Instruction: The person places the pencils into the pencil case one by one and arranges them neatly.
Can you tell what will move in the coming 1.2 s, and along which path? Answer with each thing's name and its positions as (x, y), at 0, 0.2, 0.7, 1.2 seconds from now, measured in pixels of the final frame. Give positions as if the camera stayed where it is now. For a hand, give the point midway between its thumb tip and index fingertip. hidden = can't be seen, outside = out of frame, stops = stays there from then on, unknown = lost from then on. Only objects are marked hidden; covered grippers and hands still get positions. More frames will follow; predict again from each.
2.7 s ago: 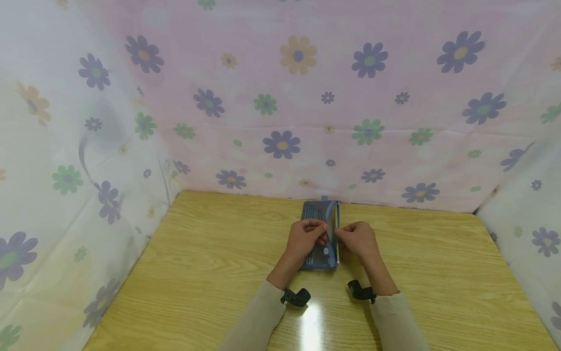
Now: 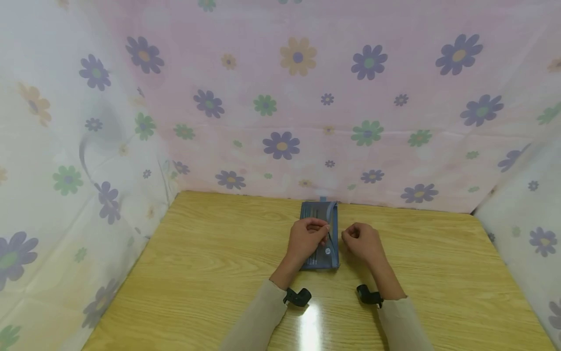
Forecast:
left hand: (324, 226) (326, 227) (331, 231) (335, 237)
right hand: (339, 235) (341, 235) (347, 237) (354, 239)

